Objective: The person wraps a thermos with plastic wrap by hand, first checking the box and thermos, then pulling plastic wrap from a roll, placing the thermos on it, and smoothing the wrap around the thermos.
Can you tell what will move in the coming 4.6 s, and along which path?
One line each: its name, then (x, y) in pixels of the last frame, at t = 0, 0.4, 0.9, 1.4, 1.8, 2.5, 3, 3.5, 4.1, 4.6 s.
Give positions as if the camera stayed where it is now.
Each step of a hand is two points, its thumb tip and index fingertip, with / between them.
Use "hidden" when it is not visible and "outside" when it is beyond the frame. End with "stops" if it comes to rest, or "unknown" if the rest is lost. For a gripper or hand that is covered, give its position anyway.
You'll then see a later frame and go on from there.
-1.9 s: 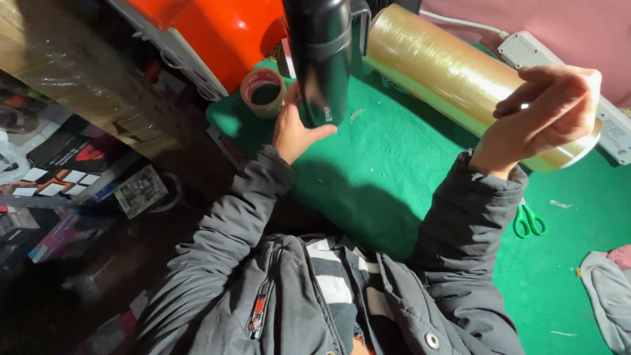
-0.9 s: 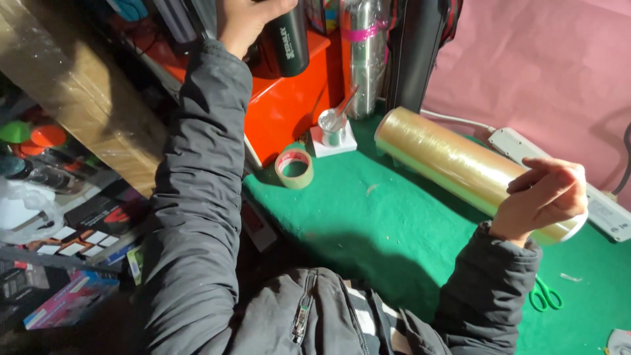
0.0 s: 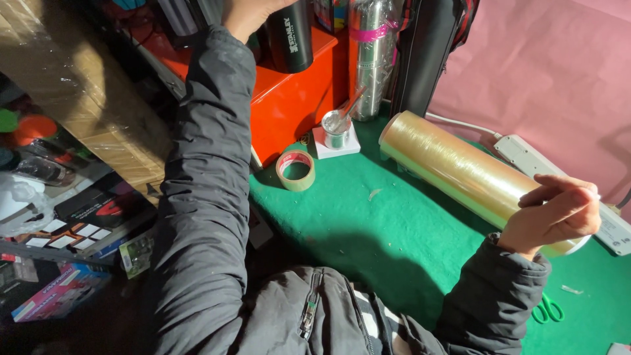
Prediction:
black thermos: (288, 28) (288, 29) (289, 31) (294, 52) stops
roll of plastic wrap: (480, 180) (480, 180) (480, 180) (480, 180) (480, 180) (488, 185) (492, 190) (492, 190) (493, 190) (499, 193)
left hand: (294, 1)/outside (294, 12)/outside (294, 32)/outside (327, 179)/(325, 151) (354, 234)/(356, 200) (359, 227)/(358, 194) (387, 154)/(376, 134) (383, 163)/(373, 158) (391, 168)/(388, 166) (395, 169)/(396, 170)
right hand: (587, 196)/(539, 190) (583, 196)/(537, 191) (586, 196)/(539, 189) (552, 201)/(518, 196) (522, 202)/(503, 201) (470, 225)/(495, 170) (602, 259)/outside (567, 273)/(545, 267) (568, 269)/(555, 258) (559, 268)/(541, 255)

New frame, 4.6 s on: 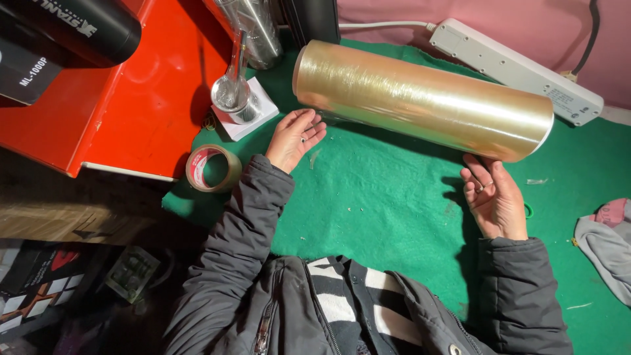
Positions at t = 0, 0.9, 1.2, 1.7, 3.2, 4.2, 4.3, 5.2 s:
left hand: (309, 114)/(312, 114) (306, 119)/(306, 123) stops
right hand: (499, 163)/(482, 151) (361, 133)/(352, 132) (381, 128)/(375, 130) (414, 139)/(409, 140) (474, 154)/(466, 154) (484, 153)/(481, 155) (492, 152)/(486, 153) (483, 156)/(476, 156)

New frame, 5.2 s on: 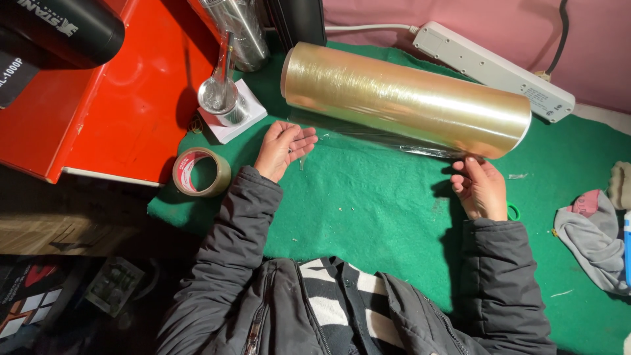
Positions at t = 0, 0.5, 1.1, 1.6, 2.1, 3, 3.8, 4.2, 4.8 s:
roll of plastic wrap: (406, 101) (407, 100) (407, 100) (407, 100) (405, 99) (399, 109) (396, 110) stops
left hand: (296, 126)/(295, 130) (295, 126)/(295, 129) (295, 127)/(295, 129) (294, 127)/(294, 130) (286, 131)/(285, 135) (264, 167)/(262, 171) (260, 186)/(261, 192) (268, 190)/(252, 187) (324, 198)/(311, 160)
right hand: (472, 158)/(465, 159) (466, 160)/(455, 156) (459, 157)/(448, 153) (465, 160)/(455, 161) (470, 172)/(462, 174) (453, 229)/(443, 231) (426, 246)/(416, 252) (426, 270)/(430, 272) (371, 237)/(362, 200)

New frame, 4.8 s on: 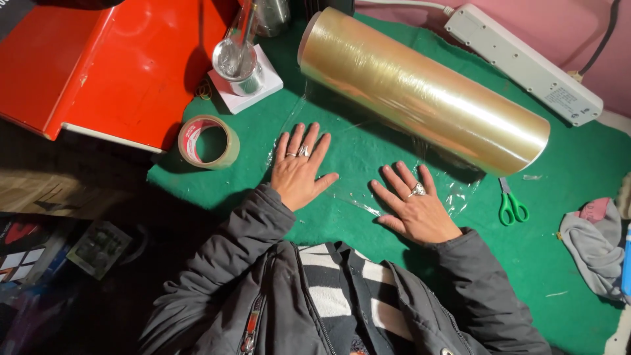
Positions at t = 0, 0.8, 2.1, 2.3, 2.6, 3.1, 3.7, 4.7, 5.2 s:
roll of plastic wrap: (424, 93) (424, 93) (424, 93) (420, 96) (414, 98) (414, 97) (414, 108) (411, 120) (412, 115)
left hand: (335, 176)/(325, 135) (290, 185)/(266, 146) (273, 186)/(281, 174) (269, 183)/(276, 174) (265, 180)/(273, 169) (264, 178)/(276, 162) (253, 191)/(267, 176) (339, 216)/(352, 184) (341, 214)/(352, 184)
right hand: (379, 220)/(374, 182) (392, 238)/(386, 214) (435, 244)/(428, 229) (435, 243)/(429, 230) (437, 244)/(435, 236) (439, 245)/(436, 237) (442, 262)/(438, 252) (441, 277)/(441, 265) (385, 205)/(400, 147)

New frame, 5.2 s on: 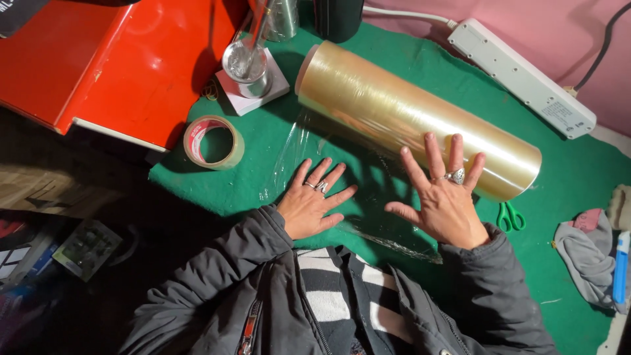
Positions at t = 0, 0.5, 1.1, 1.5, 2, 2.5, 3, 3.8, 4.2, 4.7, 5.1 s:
black thermos: hidden hidden hidden hidden (69, 1) (69, 1) outside (332, 118) (382, 188) (371, 200) (370, 200)
roll of plastic wrap: (418, 121) (427, 95) (430, 92) (424, 109) stops
left hand: (341, 217)/(354, 187) (340, 218)/(354, 187) (339, 219)/(352, 185) (322, 223)/(327, 182) (283, 205)/(273, 170) unknown
right hand: (387, 210)/(404, 152) (411, 150)/(435, 96) (436, 141)/(440, 98) (430, 174)/(435, 132) (400, 277)/(394, 229) (380, 249)/(381, 200) (376, 233)/(377, 188) (441, 229)/(400, 184) (461, 239)/(455, 196) (424, 252)/(447, 200) (423, 249)/(444, 199)

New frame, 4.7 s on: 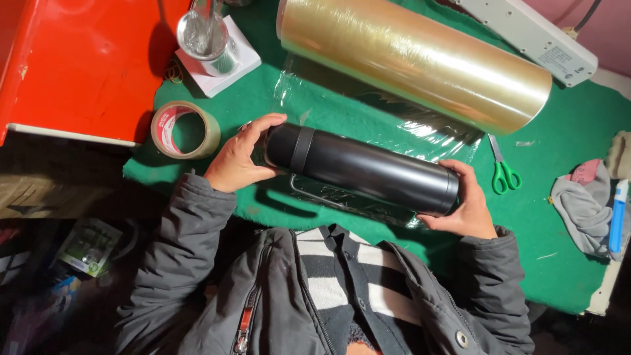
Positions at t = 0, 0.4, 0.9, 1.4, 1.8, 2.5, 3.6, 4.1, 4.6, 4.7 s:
black thermos: (363, 170) (362, 170) (362, 163) (365, 163) (371, 145) (370, 140) (370, 140) (370, 140) (370, 140) (374, 132)
left hand: (279, 172)/(281, 119) (278, 170)/(281, 119) (278, 167)/(280, 109) (275, 164)/(282, 109) (287, 145)/(291, 93) (269, 191)/(274, 176) (265, 184)/(263, 180) (261, 172)/(270, 159) (273, 158)/(270, 154) (276, 147)/(270, 144)
right hand: (421, 217)/(443, 162) (420, 215)/(439, 161) (420, 210)/(446, 150) (425, 212)/(447, 156) (425, 192)/(448, 139) (416, 204)/(427, 166) (408, 223)/(407, 216) (423, 210)/(416, 202) (432, 201)/(432, 197) (440, 192)/(441, 190)

